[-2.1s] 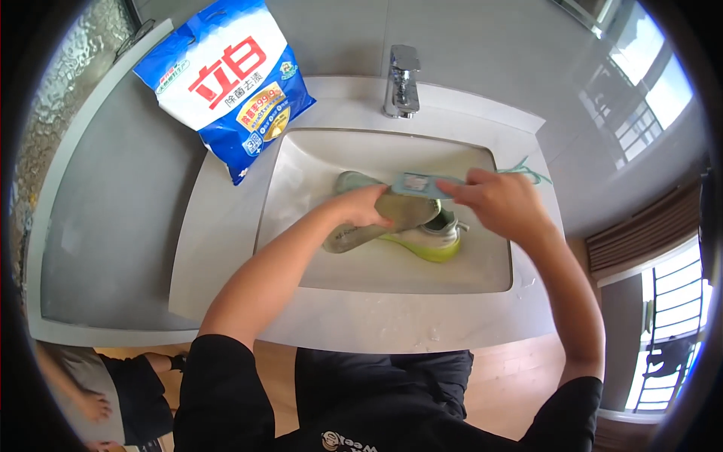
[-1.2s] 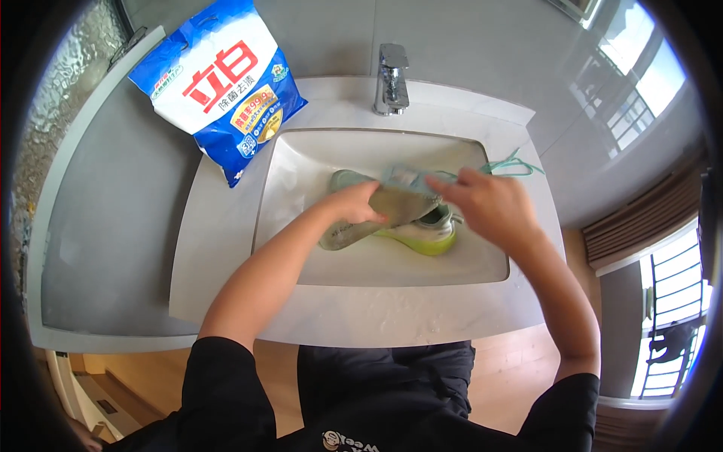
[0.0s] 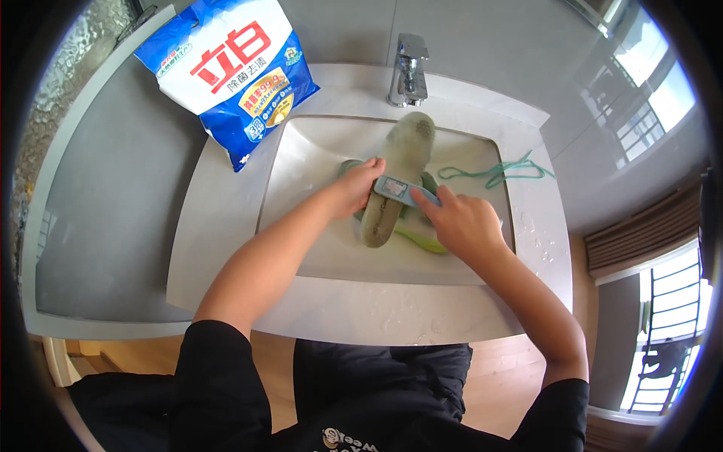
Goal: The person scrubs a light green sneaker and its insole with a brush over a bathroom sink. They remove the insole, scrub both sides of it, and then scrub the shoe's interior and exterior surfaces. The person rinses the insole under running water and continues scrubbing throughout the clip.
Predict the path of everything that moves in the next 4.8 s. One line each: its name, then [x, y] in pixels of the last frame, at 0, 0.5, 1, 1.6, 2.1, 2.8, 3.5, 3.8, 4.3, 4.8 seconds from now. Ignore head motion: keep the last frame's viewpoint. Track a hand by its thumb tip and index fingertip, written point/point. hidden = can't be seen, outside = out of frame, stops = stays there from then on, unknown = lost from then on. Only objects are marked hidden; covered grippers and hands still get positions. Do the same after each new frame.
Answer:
light blue scrub brush with yellow bristles: [409, 194] [394, 211] [404, 202] [421, 177] [441, 186] [416, 210] [447, 199] [451, 199] [460, 193] [424, 191]
gray-green insole with perforated lime underside: [396, 177] [393, 180] [394, 181] [390, 197] [383, 215] stops
left hand: [389, 162]/[387, 164] [384, 166]/[378, 162] [385, 166]/[384, 162] [391, 191]/[394, 179] [379, 222]/[390, 202] [383, 220]/[387, 204] [378, 218]/[383, 203] stops
right hand: [441, 217]/[419, 196] [431, 226]/[404, 214] [437, 217]/[414, 204] [455, 221]/[431, 183] [466, 221]/[452, 195] [442, 237]/[429, 210] [467, 228]/[457, 206] [464, 229]/[460, 216] [480, 220]/[473, 206] [454, 229]/[445, 208]

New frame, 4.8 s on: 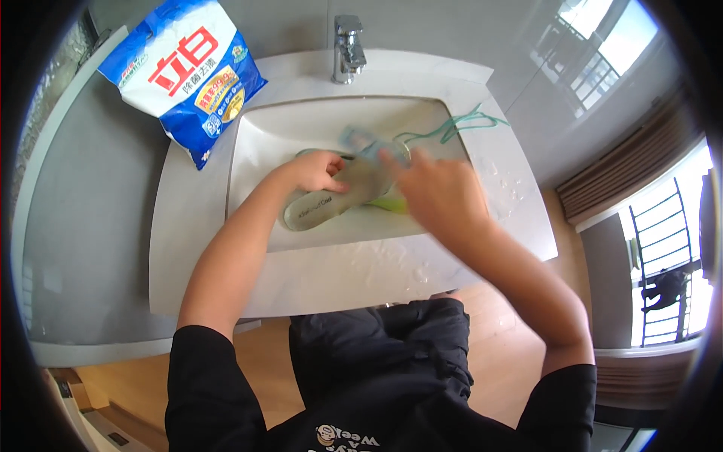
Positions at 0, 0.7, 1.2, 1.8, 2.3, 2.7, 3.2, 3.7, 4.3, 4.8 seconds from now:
light blue scrub brush with yellow bristles: [378, 151] [416, 148] [399, 139] [388, 172] [405, 160] [402, 160] [417, 148] [394, 156] [382, 179] [397, 170]
gray-green insole with perforated lime underside: [348, 189] [349, 186] [347, 185] [349, 187] [347, 187] [348, 187] [348, 186] [343, 189] [360, 165] [369, 168]
left hand: [344, 192]/[344, 176] [345, 194]/[345, 178] [344, 191]/[343, 175] [345, 192]/[343, 177] [342, 192]/[342, 177] [344, 194]/[343, 178] [341, 192]/[340, 178] [338, 190]/[339, 177] [347, 167]/[352, 159] [344, 201]/[362, 169]
right hand: [416, 182]/[402, 164] [438, 175]/[428, 162] [430, 172]/[414, 152] [415, 192]/[406, 179] [427, 183]/[414, 168] [426, 183]/[420, 174] [430, 180]/[426, 171] [430, 186]/[410, 170] [419, 203]/[398, 186] [435, 188]/[410, 175]

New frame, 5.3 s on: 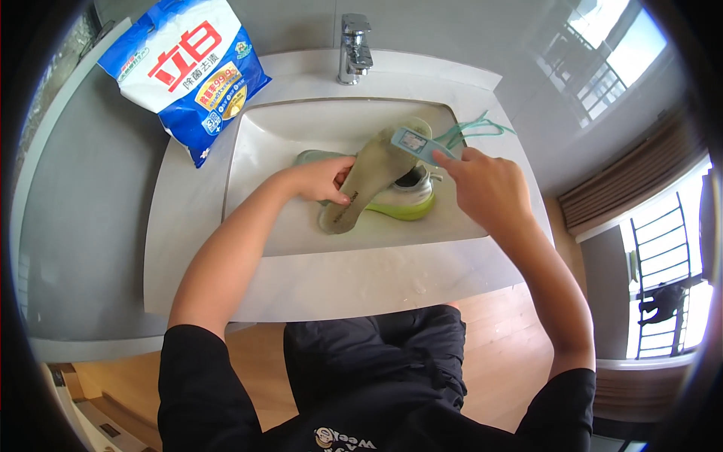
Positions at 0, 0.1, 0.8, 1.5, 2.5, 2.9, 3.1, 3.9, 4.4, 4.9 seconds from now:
light blue scrub brush with yellow bristles: [427, 149] [393, 161] [404, 182] [400, 187] [428, 169] [400, 172] [410, 148] [404, 150] [378, 179] [407, 143]
gray-green insole with perforated lime underside: [373, 173] [373, 175] [351, 189] [350, 187] [379, 173] [371, 178] [372, 176] [368, 166] [365, 171] [360, 178]
left hand: [346, 205]/[366, 172] [345, 206]/[364, 172] [320, 207]/[346, 184] [339, 197]/[340, 182] [365, 199]/[381, 170] [351, 199]/[349, 173] [353, 196]/[351, 175] [362, 146]/[373, 149] [357, 151]/[365, 157] [359, 155]/[363, 145]
right hand: [460, 181]/[437, 159] [444, 191]/[416, 169] [445, 207]/[417, 184] [447, 204]/[416, 186] [466, 197]/[445, 177] [441, 192]/[417, 176] [448, 179]/[423, 157] [437, 182]/[415, 157] [429, 194]/[402, 176] [443, 175]/[423, 150]

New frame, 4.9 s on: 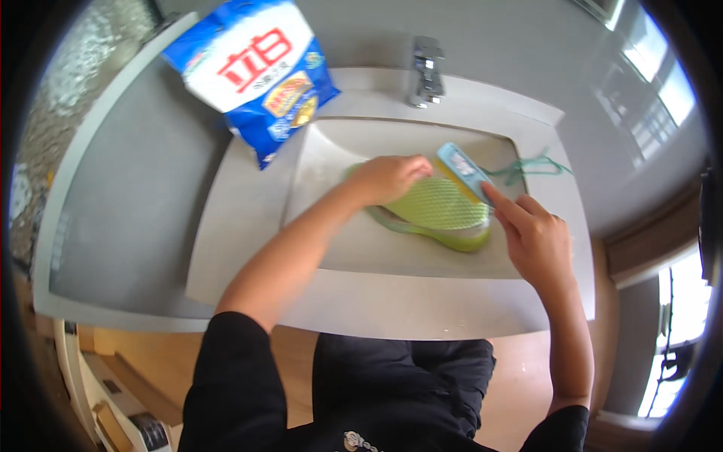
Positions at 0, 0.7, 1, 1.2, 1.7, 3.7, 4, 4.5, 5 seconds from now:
light blue scrub brush with yellow bristles: [471, 175] [512, 138] [487, 143] [490, 139] [464, 181] [445, 175] [454, 174] [460, 176] [455, 191]
gray-green insole with perforated lime underside: [420, 201] [411, 201] [402, 206] [398, 157] [417, 156] [417, 198] [419, 198] [403, 200] [412, 203]
left hand: [421, 178]/[426, 169] [392, 222]/[448, 198] [386, 215]/[423, 187] [412, 171]/[409, 161] [424, 171]/[424, 145] [444, 196]/[442, 167] [447, 188]/[443, 166] [428, 190]/[430, 164] [435, 221]/[446, 170]
right hand: [501, 212]/[486, 185] [518, 166]/[519, 142] [498, 164]/[499, 141] [501, 163]/[500, 139] [475, 190]/[485, 180] [460, 183]/[473, 155] [467, 182]/[478, 151] [478, 182]/[483, 163] [468, 196]/[470, 160]

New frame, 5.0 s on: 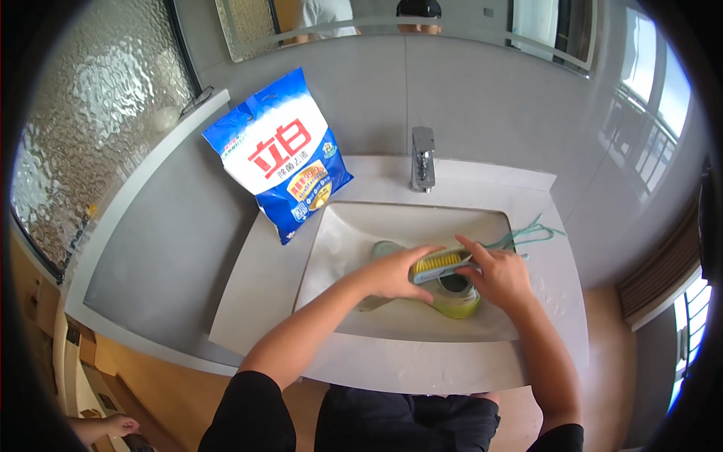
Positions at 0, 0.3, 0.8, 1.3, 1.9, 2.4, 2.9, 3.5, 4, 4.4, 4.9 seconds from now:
light blue scrub brush with yellow bristles: [447, 266] [445, 260] [483, 238] [465, 242] [494, 222] [469, 242] [458, 235] [452, 232] [431, 253] [430, 248] [444, 230]
gray-green insole with perforated lime underside: [410, 277] [419, 265] [394, 269] [389, 272] [396, 273] [399, 273] [409, 272] [426, 263] [409, 269] [411, 274] [415, 269]
left hand: [430, 293]/[441, 247] [438, 280]/[437, 249] [414, 266]/[416, 234] [411, 265]/[416, 237] [420, 262]/[421, 247] [406, 224]/[416, 240] [409, 216]/[429, 236] [404, 214]/[443, 230] [399, 217]/[428, 228] [405, 227]/[430, 236] [402, 223]/[436, 235]
right hand: [460, 270]/[460, 238] [452, 269]/[452, 241] [490, 248]/[501, 241] [474, 248]/[487, 247] [495, 234]/[505, 238] [475, 249]/[488, 248] [470, 247]/[475, 235] [452, 258]/[463, 217] [442, 269]/[444, 234] [444, 258]/[451, 223] [447, 254]/[452, 220]

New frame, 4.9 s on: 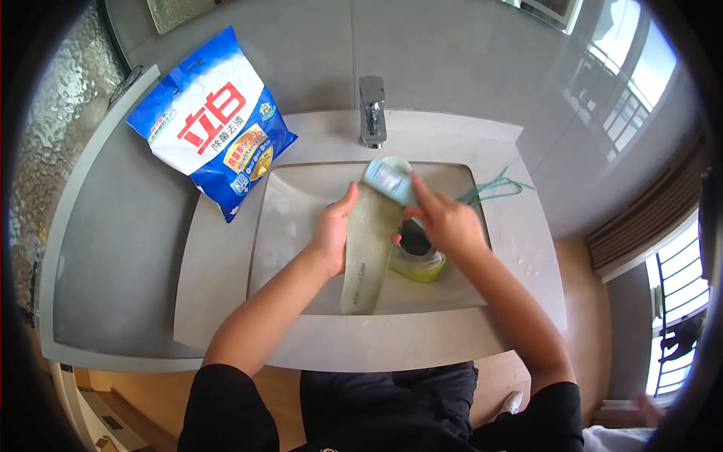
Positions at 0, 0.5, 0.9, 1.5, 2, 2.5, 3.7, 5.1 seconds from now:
light blue scrub brush with yellow bristles: [401, 189] [381, 202] [387, 185] [387, 189] [388, 186] [376, 205] [394, 186] [366, 213]
gray-green insole with perforated lime underside: [372, 234] [359, 239] [353, 236] [352, 238] [354, 232] [347, 240] [352, 238] [352, 230]
left hand: [354, 185]/[392, 195] [344, 183]/[381, 196] [346, 188]/[384, 201] [339, 192]/[377, 212] [342, 187]/[379, 202] [338, 184]/[376, 203] [345, 182]/[385, 196] [329, 171]/[381, 174]
right hand: [406, 215]/[409, 178] [407, 216]/[388, 189] [406, 219]/[384, 191] [408, 225]/[389, 192] [408, 225]/[391, 205] [395, 226]/[385, 201] [405, 215]/[399, 187] [386, 240]/[373, 211]

